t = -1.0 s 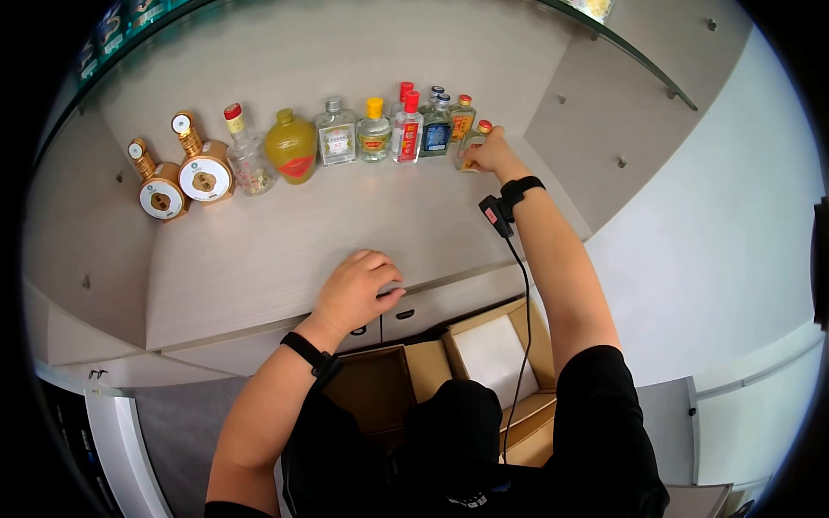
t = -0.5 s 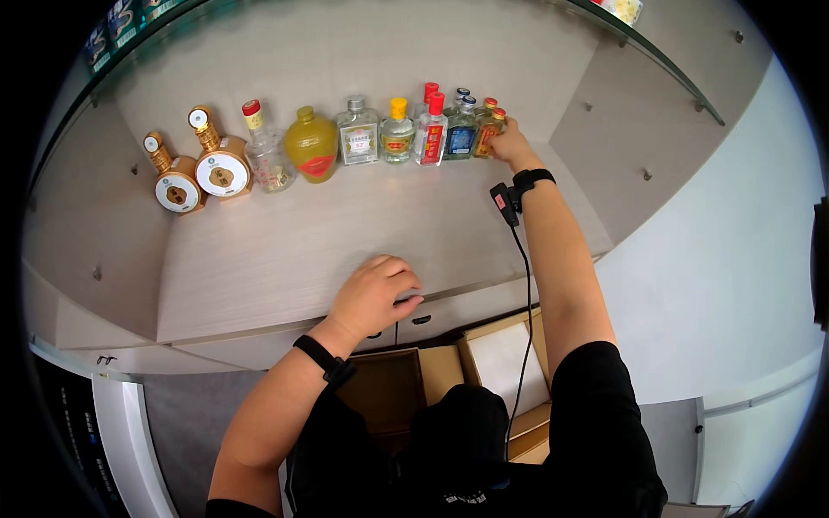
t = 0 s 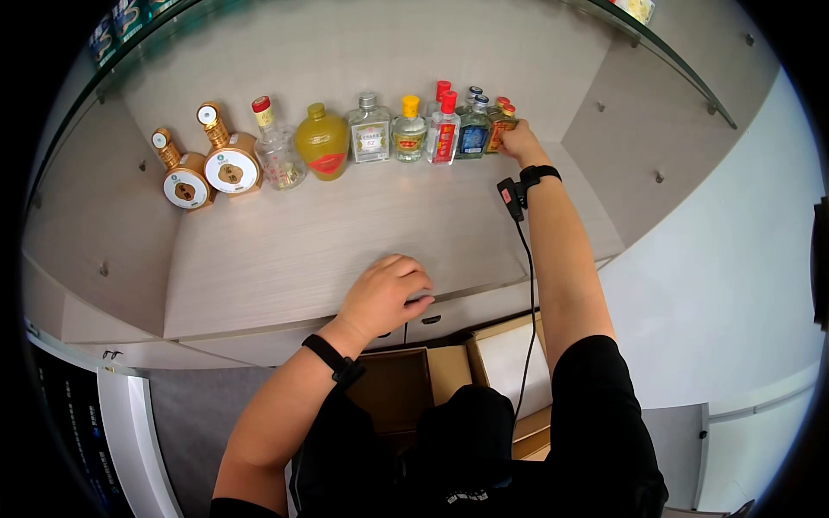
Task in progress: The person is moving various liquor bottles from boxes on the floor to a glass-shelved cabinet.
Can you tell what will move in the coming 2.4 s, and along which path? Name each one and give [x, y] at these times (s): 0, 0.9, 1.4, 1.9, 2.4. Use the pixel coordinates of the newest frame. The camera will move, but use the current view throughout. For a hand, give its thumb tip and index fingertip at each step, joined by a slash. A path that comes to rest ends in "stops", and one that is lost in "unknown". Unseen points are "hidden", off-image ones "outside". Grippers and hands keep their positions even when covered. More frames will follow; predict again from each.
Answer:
right hand: [502, 129]/[514, 119] [438, 158]/[441, 160] [434, 161]/[435, 156] [481, 246]/[477, 233] [584, 315]/[575, 302]

